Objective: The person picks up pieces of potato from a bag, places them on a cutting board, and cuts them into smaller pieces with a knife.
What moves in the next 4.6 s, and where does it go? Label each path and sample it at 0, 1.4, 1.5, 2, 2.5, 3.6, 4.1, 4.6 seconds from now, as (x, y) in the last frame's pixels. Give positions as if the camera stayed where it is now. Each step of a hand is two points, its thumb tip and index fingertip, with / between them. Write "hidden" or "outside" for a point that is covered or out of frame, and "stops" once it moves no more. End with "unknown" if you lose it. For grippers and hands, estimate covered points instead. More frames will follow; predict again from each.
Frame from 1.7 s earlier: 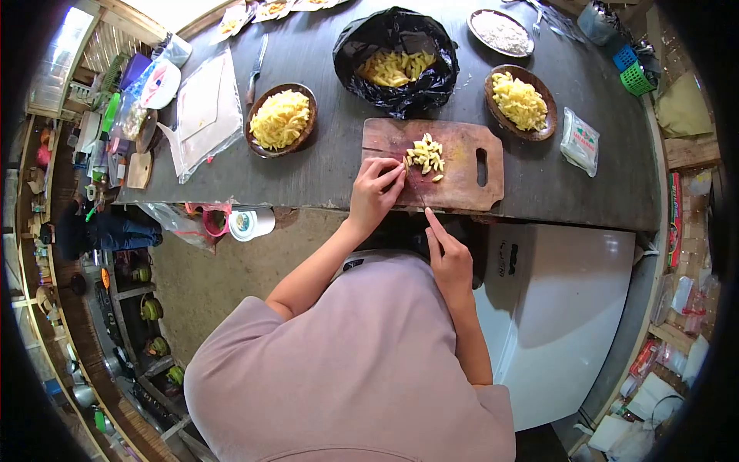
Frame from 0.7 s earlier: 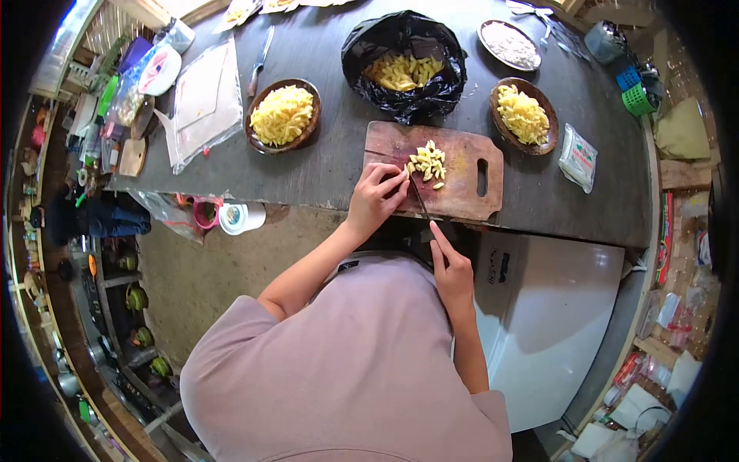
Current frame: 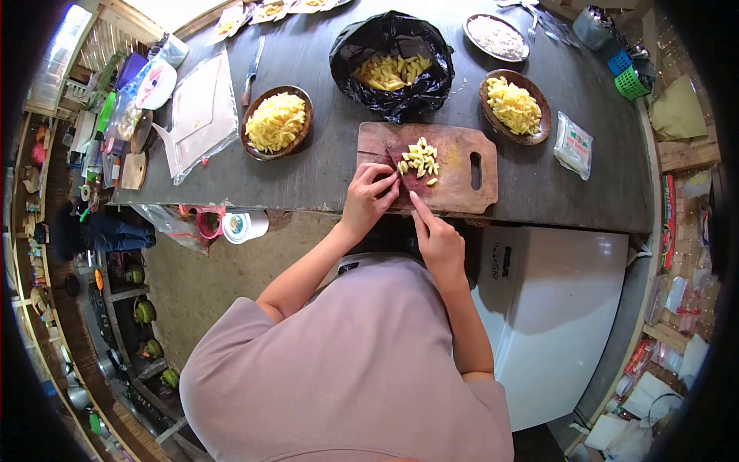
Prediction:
dark-bladed kitchen knife: (406, 182) (419, 219) (420, 221) (454, 193) (459, 166) (426, 165) (421, 182) (417, 178)
yellow potato strip: hidden hidden hidden hidden (387, 87) (409, 155) stops
left hand: (395, 181)/(397, 173) (395, 183)/(394, 176) (396, 182)/(395, 175) (413, 169)/(412, 161) (388, 87)/(383, 81) (404, 171)/(408, 159) (403, 176)/(405, 163) (399, 171)/(402, 157)
right hand: (414, 213)/(414, 189) (429, 250)/(430, 228) (432, 252)/(433, 229) (454, 221)/(458, 202) (456, 196)/(461, 179) (423, 191)/(429, 164) (427, 220)/(426, 187) (423, 220)/(422, 185)

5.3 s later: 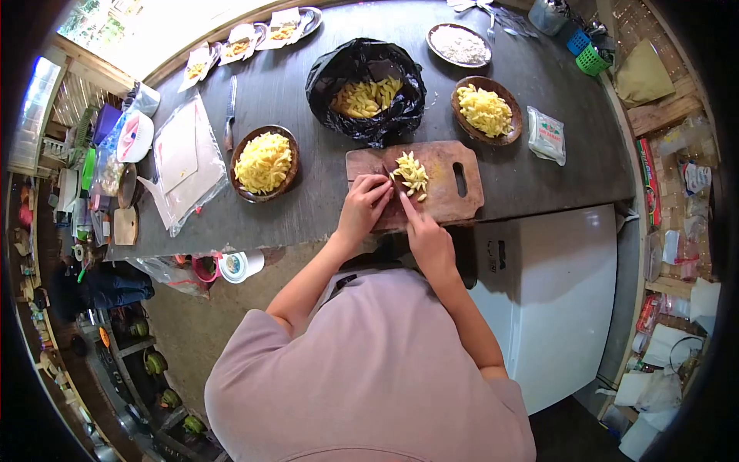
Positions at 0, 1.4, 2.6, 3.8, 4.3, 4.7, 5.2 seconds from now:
dark-bladed kitchen knife: (397, 186) (413, 212) (415, 214) (415, 215) (409, 209) (409, 208) (394, 195)
right hand: (409, 222)/(402, 191) (426, 248)/(419, 220) (431, 246)/(422, 219) (433, 249)/(421, 221) (426, 240)/(415, 215) (424, 241)/(414, 216) (410, 228)/(400, 199)

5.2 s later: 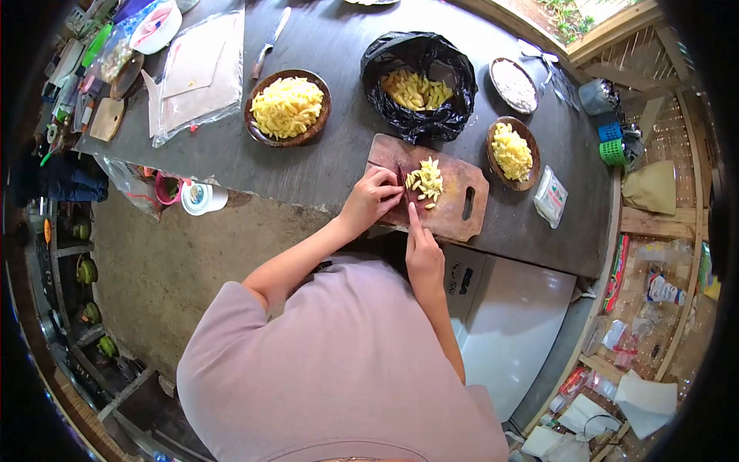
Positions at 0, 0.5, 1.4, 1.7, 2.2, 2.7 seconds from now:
dark-bladed kitchen knife: (408, 194) (419, 223) (430, 218) (427, 217) (419, 201) (420, 206)
yellow potato strip: hidden hidden hidden (421, 95) (407, 167) (399, 187)
left hand: (399, 194)/(401, 187) (400, 193)/(400, 186) (413, 93)/(417, 92) (419, 95)/(418, 91) (405, 169)/(405, 152) (393, 189)/(405, 174)
right hand: (410, 230)/(413, 200) (416, 254)/(424, 230) (426, 249)/(436, 225) (424, 248)/(433, 224) (419, 228)/(424, 204) (420, 235)/(426, 210)

